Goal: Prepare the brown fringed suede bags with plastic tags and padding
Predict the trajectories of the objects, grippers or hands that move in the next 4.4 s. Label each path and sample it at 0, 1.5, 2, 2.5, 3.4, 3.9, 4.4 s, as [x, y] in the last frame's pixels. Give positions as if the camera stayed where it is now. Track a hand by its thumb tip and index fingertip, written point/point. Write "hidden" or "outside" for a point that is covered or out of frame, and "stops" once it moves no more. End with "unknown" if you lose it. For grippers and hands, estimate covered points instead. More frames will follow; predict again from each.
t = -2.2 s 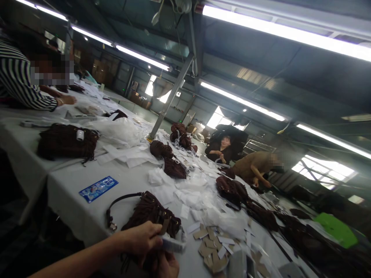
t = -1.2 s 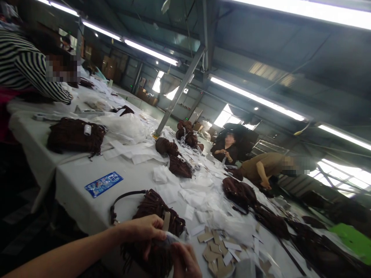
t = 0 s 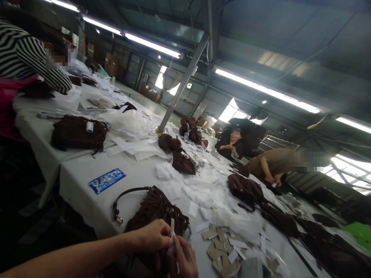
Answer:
coiled strap in white wrapping: [173, 247] [186, 240] [186, 235] [187, 236] [181, 243] [177, 241] [191, 264]
small cardboard strip: [172, 229] hidden hidden [174, 240] [173, 239] [171, 231] [184, 264]
left hand: [174, 242]/[170, 248] [178, 254]/[174, 252] [177, 255]/[176, 253] [182, 248]/[171, 254] [173, 229]/[172, 241] [171, 227]/[166, 243] [193, 258]/[182, 264]
right hand: [173, 251]/[174, 236] [169, 253]/[183, 222] [179, 240]/[176, 248] [182, 248]/[174, 246] [183, 254]/[179, 245] unknown

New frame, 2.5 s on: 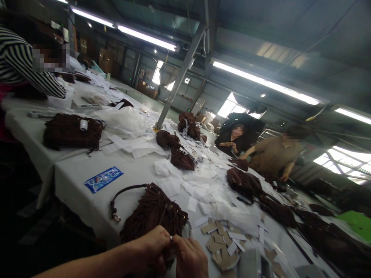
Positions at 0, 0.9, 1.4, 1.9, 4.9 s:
coiled strap in white wrapping: [184, 233] [178, 241] [175, 239] [189, 261] [190, 259]
small cardboard strip: [172, 238] [171, 236] [169, 228] [182, 262] [182, 266]
left hand: [179, 246]/[168, 251] [171, 226]/[169, 239] [169, 224]/[164, 241] [191, 256]/[180, 262] [187, 269]/[179, 276]

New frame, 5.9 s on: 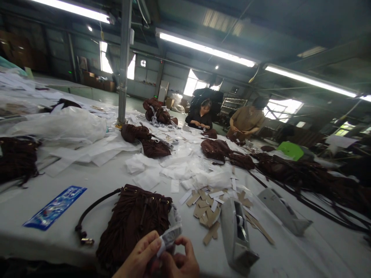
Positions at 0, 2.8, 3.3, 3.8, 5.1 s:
brown fringed suede bag: [134, 225] hidden hidden [144, 197] [138, 208]
coiled strap in white wrapping: [171, 233] hidden hidden hidden [188, 205]
translucent white wrapping sleeve: hidden [180, 189] [183, 191] [180, 194] [157, 195]
right hand: [162, 248]/[173, 245] [180, 183]/[180, 187] [186, 176]/[186, 181] [181, 188]/[179, 192] [157, 190]/[155, 194]

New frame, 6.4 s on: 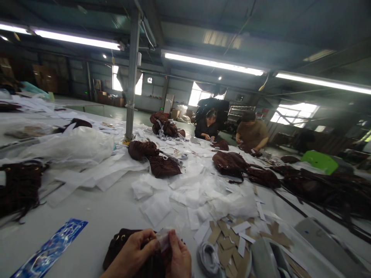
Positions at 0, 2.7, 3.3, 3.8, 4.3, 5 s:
brown fringed suede bag: [139, 259] [133, 247] [138, 244] [137, 244] [129, 245] [130, 240]
translucent white wrapping sleeve: [165, 239] [142, 212] [154, 210] [143, 220] [142, 209] [155, 205]
left hand: [160, 239]/[156, 249] [135, 224]/[137, 220] [130, 229]/[134, 214] [128, 240]/[133, 236] [129, 226]/[128, 234] [122, 236]/[127, 233]

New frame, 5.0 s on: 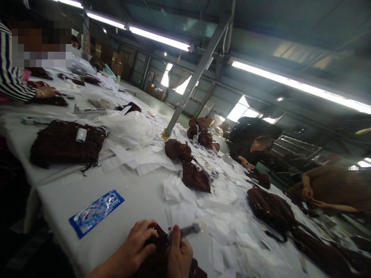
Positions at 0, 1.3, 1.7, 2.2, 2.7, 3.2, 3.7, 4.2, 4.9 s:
brown fringed suede bag: [161, 255] [154, 249] [157, 252] [175, 257] [180, 270] [182, 274] [183, 276] outside [177, 277]
translucent white wrapping sleeve: [192, 229] [171, 215] [168, 218] [181, 239] [191, 240] [191, 242] [182, 252] [186, 258] [181, 255]
left hand: [155, 245]/[158, 243] [156, 218]/[160, 217] [162, 230]/[163, 239] [158, 254]/[164, 251] [189, 244]/[194, 234] [185, 239]/[178, 249] [170, 249]/[170, 249] [186, 253]/[179, 263] [177, 251]/[170, 259]
right hand: [173, 226]/[164, 234] [158, 225]/[155, 230] [179, 227]/[169, 228] [192, 221]/[190, 226] [190, 243]/[189, 229] [192, 241]/[183, 245] [203, 235]/[198, 250] [199, 250]/[193, 240] [191, 237]/[187, 252]

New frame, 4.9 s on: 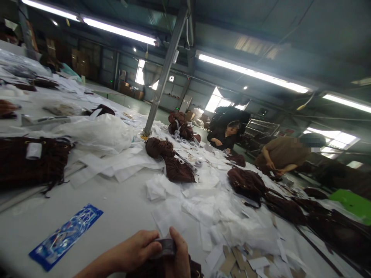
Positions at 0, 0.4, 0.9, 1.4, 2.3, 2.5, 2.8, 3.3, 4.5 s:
brown fringed suede bag: [162, 269] [161, 267] [167, 268] [171, 266] [164, 265] [164, 269] [168, 274] [171, 277] outside
translucent white wrapping sleeve: [165, 246] [160, 240] [159, 235] [162, 232] [157, 227] [154, 231] [152, 236] [155, 234] [160, 246]
left hand: [161, 243]/[155, 254] [159, 238]/[155, 244] [160, 232]/[158, 231] [165, 229]/[161, 245] [160, 220]/[154, 230] [159, 223]/[153, 231] [158, 224]/[151, 231] [164, 221]/[156, 230] [166, 244]/[169, 247]
right hand: [173, 226]/[172, 241] [167, 229]/[161, 235] [171, 220]/[171, 216] [175, 219]/[175, 214] [162, 234]/[160, 223] [161, 233]/[159, 224] [159, 240]/[156, 233] [162, 237]/[158, 238] [162, 236]/[155, 252]

